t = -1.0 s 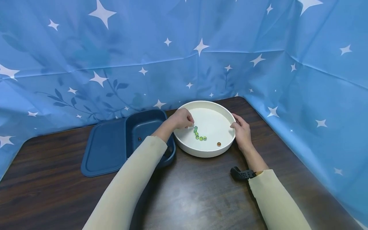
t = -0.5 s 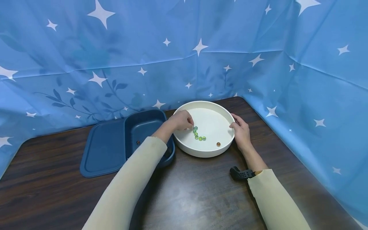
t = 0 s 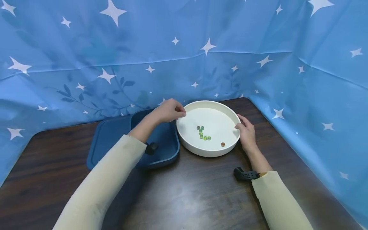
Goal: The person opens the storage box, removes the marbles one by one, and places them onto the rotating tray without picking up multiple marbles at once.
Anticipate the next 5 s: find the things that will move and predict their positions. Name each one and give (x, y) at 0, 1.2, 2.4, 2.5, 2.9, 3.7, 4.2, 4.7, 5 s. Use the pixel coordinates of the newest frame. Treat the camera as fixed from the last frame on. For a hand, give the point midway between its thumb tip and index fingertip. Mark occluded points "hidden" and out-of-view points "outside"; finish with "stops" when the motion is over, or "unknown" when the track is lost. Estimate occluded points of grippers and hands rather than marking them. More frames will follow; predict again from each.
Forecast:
red glass marble: hidden hidden hidden (153, 130) (156, 130) (173, 138) (173, 133) (172, 128) (173, 123)
left hand: (188, 115) (148, 134) (155, 130) (156, 131) (160, 132) (173, 140) (177, 139) (176, 130) (176, 126)

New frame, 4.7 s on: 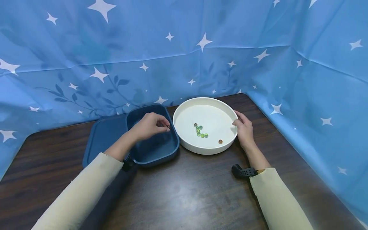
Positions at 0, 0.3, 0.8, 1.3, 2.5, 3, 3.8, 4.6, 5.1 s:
red glass marble: (168, 127) (169, 122) (162, 122) (180, 113) (195, 123) (201, 128) stops
green glass marble: (146, 159) (146, 159) (146, 159) (146, 159) hidden hidden hidden hidden (170, 129)
left hand: (173, 129) (173, 124) (166, 124) (184, 116) (196, 126) (194, 120) (148, 151) (160, 145) (175, 132)

